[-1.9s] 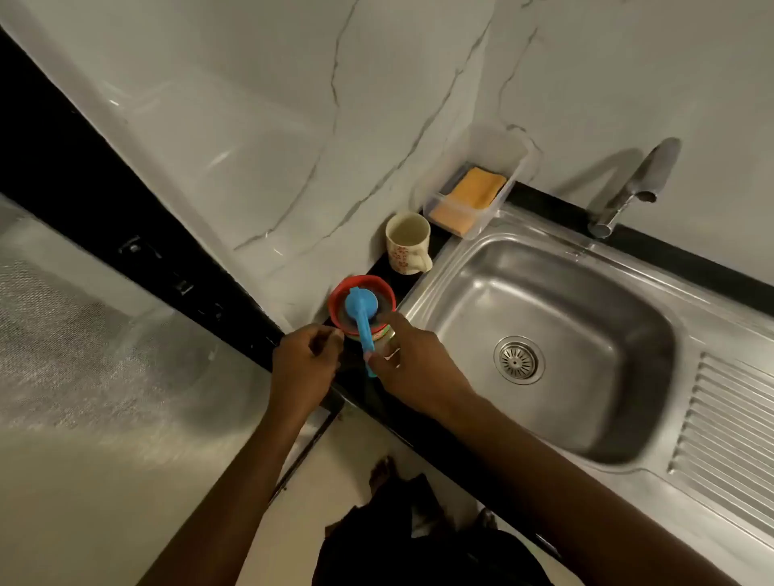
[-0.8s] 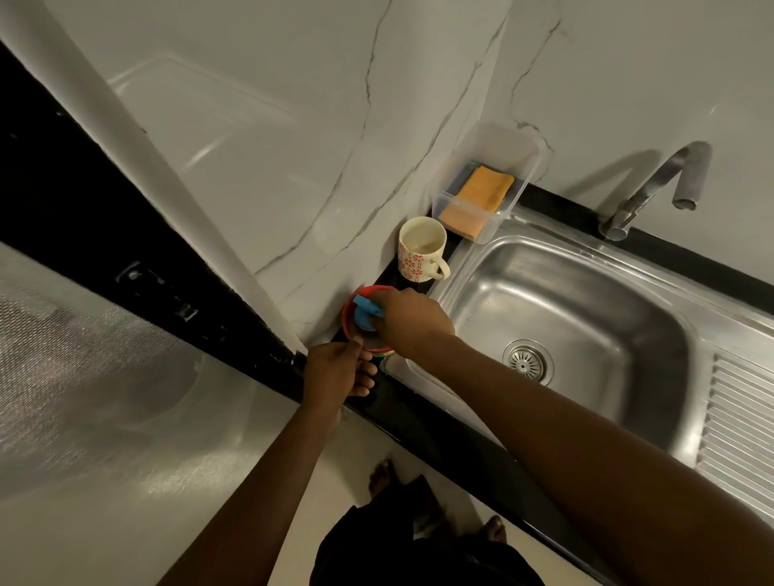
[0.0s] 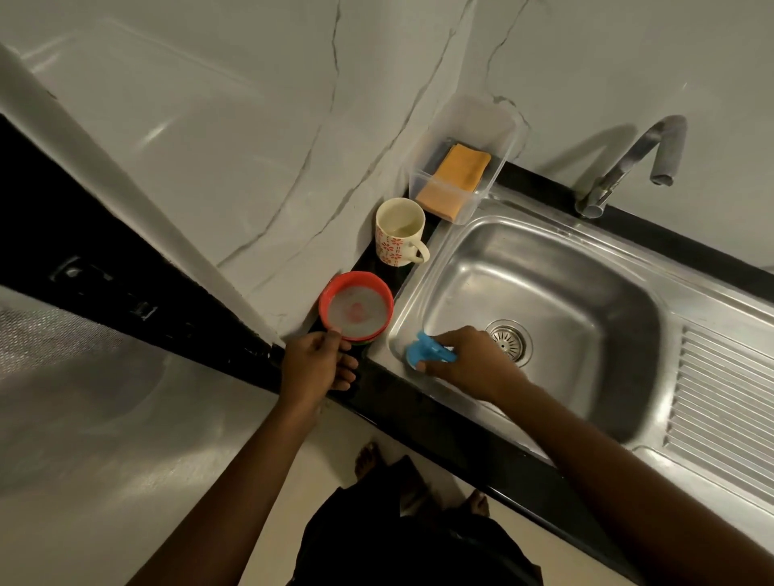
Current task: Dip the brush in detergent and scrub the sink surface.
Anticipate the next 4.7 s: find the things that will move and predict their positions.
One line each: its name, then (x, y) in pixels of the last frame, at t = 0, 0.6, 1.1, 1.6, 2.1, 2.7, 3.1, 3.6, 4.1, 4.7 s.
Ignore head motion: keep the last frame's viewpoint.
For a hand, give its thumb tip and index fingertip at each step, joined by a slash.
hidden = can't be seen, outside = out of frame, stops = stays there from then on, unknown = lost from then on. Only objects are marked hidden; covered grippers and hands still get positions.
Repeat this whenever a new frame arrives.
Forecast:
blue scrub brush: (429, 352) (430, 343) (436, 355) (494, 393) (536, 410) (549, 423) (505, 400) (549, 423) (648, 473) (681, 493)
left hand: (336, 332)/(346, 349) (356, 344)/(363, 368) (370, 353)/(375, 373) (380, 356)/(386, 374) (411, 362)/(416, 380) (433, 361)/(438, 379) (458, 370)/(462, 389) (492, 380)/(494, 398) (525, 382)/(525, 402) (527, 395)/(528, 415)
right hand: (416, 361)/(426, 340) (420, 353)/(430, 336) (426, 366)/(438, 348) (484, 408)/(488, 382) (529, 422)/(525, 406) (545, 440)/(540, 415) (502, 416)/(500, 392) (545, 439)/(539, 415) (644, 493)/(635, 470) (676, 508)/(666, 483)

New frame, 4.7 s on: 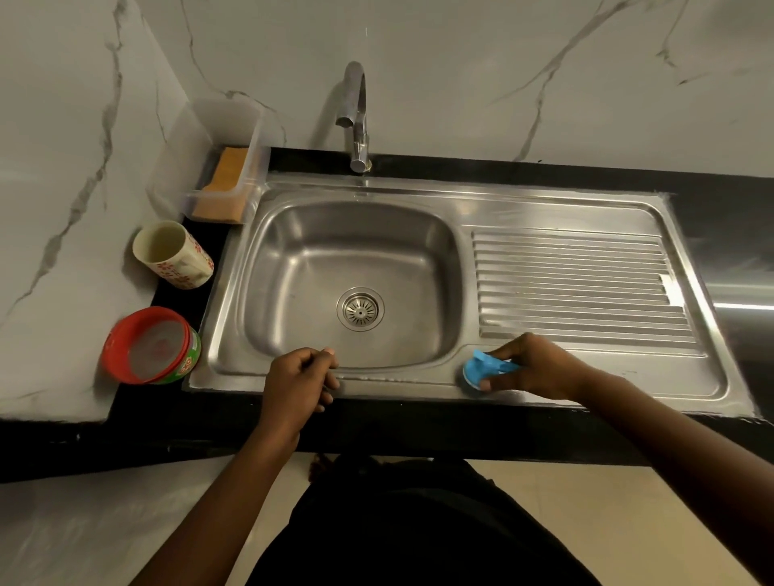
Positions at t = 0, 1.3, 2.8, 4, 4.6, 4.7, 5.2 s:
blue scrub brush: (487, 369) (506, 340) (526, 368) (584, 365) (585, 368) (587, 374) (589, 362)
left hand: (329, 351)/(338, 368) (378, 355)/(384, 373) (450, 345)/(452, 361) (492, 347)/(493, 366) (499, 349)/(500, 367) stops
right hand: (483, 383)/(480, 366) (494, 347)/(510, 324) (518, 385)/(528, 364) (574, 375)/(584, 358) (579, 373)/(592, 350) (581, 380)/(595, 353) (584, 368)/(596, 347)

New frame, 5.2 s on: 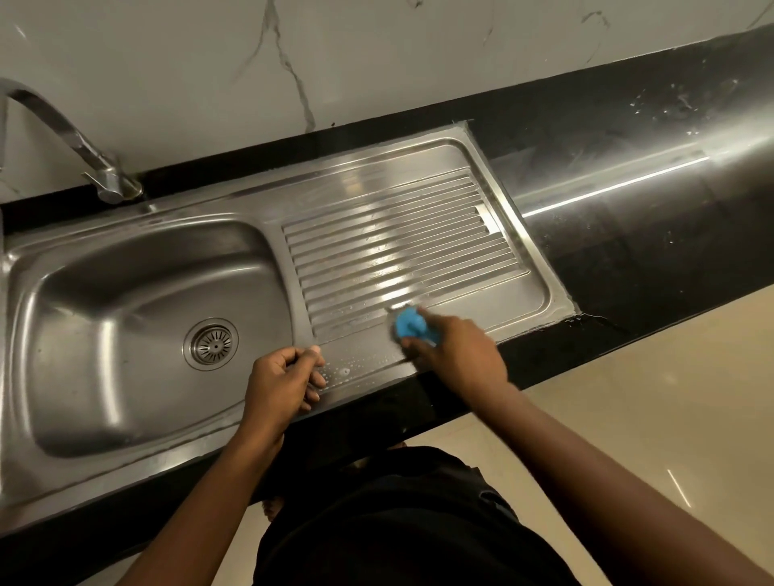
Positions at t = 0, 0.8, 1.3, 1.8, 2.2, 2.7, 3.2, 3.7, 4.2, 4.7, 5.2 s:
blue scrub brush: (415, 325) (477, 312) (503, 302) (534, 273) (369, 329) (488, 289) (366, 353) (288, 361) outside outside outside
left hand: (314, 347)/(323, 365) (322, 344)/(331, 361) (326, 346)/(335, 364) (310, 349)/(321, 365) (280, 355)/(291, 372) (236, 372)/(249, 387) (234, 371)/(247, 386) (160, 400)/(177, 413) (13, 483)/(39, 493) outside outside
right hand: (407, 336)/(421, 306) (468, 327)/(480, 309) (490, 314)/(505, 294) (521, 283)/(536, 269) (355, 341)/(371, 313) (475, 304)/(490, 289) (354, 368)/(368, 328) (270, 377)/(289, 343) outside outside outside

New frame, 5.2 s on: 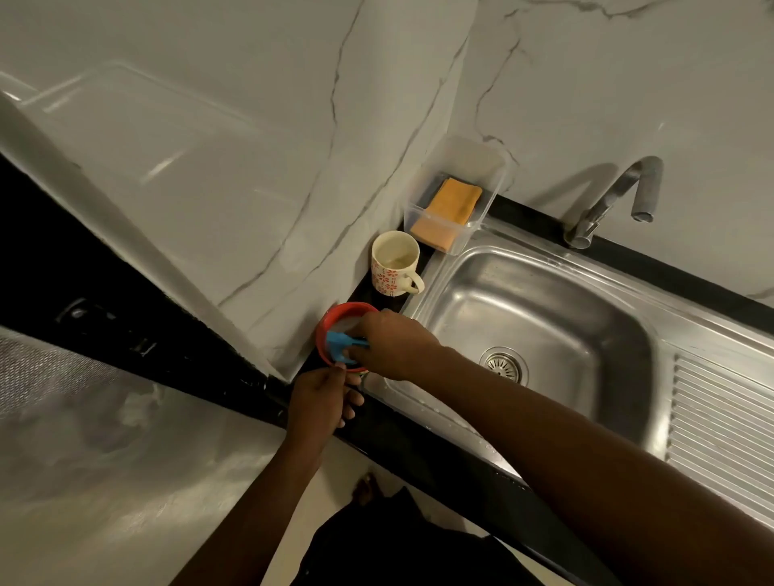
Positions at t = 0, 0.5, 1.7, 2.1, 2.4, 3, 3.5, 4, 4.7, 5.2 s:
blue scrub brush: (343, 346) (395, 320) (695, 460) outside (750, 502) outside outside outside outside outside
left hand: (340, 369)/(355, 385) (368, 380)/(384, 391) (649, 448)/(651, 466) (651, 454)/(652, 472) (680, 471)/(680, 489) (715, 491)/(722, 506) (752, 517)/(758, 534) (763, 527)/(769, 542) (759, 520)/(765, 537) (749, 516)/(754, 535)
right hand: (349, 345)/(352, 334) (400, 315)/(404, 323) (688, 467)/(706, 446) outside (744, 506)/(760, 484) outside outside outside outside outside

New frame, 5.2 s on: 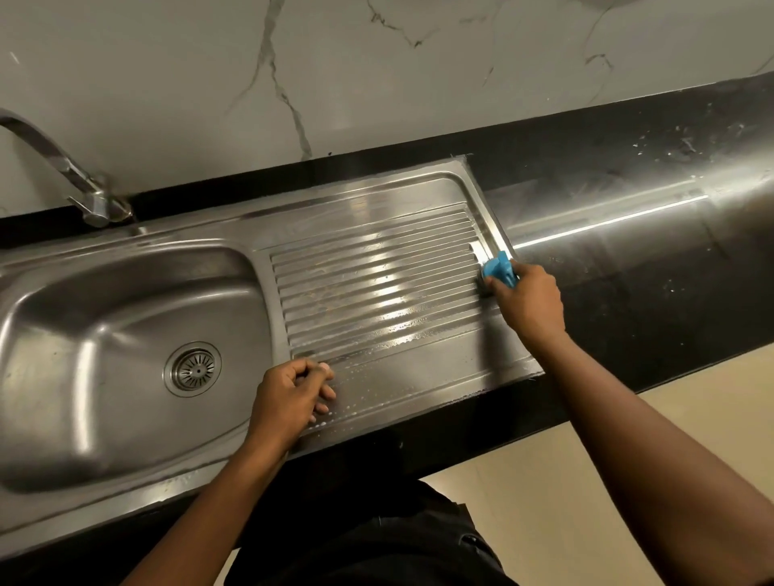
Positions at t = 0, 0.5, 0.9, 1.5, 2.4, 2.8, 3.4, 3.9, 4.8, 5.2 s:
blue scrub brush: (499, 269) (372, 308) (457, 281) (438, 285) (366, 297) (381, 292) (434, 292) (277, 325) (301, 305) (415, 269)
left hand: (324, 366)/(334, 377) (321, 370)/(331, 381) (310, 372)/(320, 382) (285, 379)/(295, 387) (252, 387)/(263, 399) (248, 383)/(259, 393) (265, 373)/(274, 385) (265, 373)/(276, 382) (269, 371)/(280, 380) (267, 363)/(277, 372)
right hand: (489, 278)/(507, 267) (365, 320)/(377, 291) (447, 291)/(450, 293) (428, 297)/(437, 289) (354, 309)/(371, 288) (370, 305)/(380, 295) (427, 301)/(442, 277) (277, 331)/(287, 298) (299, 313)/(309, 288) (408, 280)/(416, 267)

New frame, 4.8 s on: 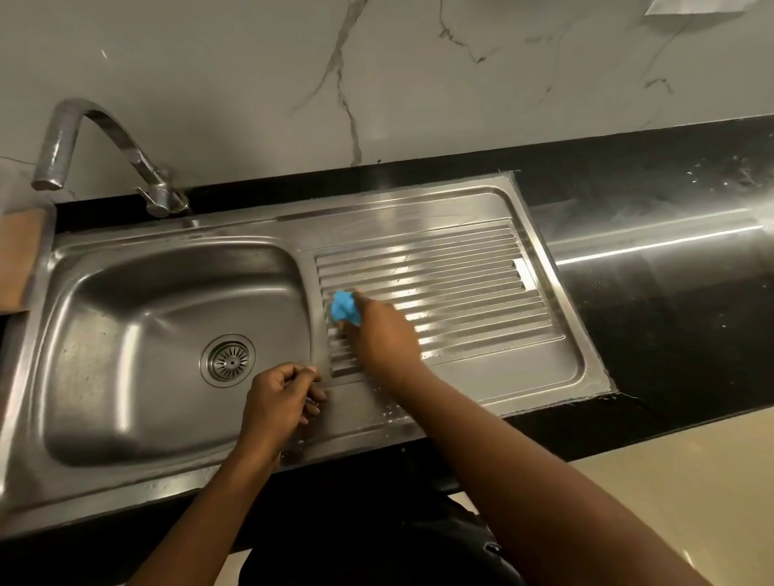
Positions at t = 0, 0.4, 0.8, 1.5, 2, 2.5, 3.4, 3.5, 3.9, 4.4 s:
blue scrub brush: (346, 308) (460, 282) (455, 284) (533, 258) (410, 273) (478, 269) (471, 278) (462, 278) (309, 305) (320, 347)
left hand: (312, 371)/(322, 381) (310, 363)/(319, 373) (321, 361)/(331, 371) (339, 346)/(349, 356) (329, 346)/(338, 355) (326, 346)/(334, 356) (298, 362)/(307, 374) (293, 364)/(302, 375) (266, 374)/(276, 385) (236, 388)/(246, 396)
right hand: (345, 317)/(354, 293) (453, 293)/(461, 280) (448, 294)/(460, 282) (523, 267)/(537, 258) (405, 284)/(412, 269) (471, 279)/(480, 273) (465, 290)/(476, 275) (456, 291)/(467, 280) (307, 315)/(320, 290) (315, 356)/(328, 321)

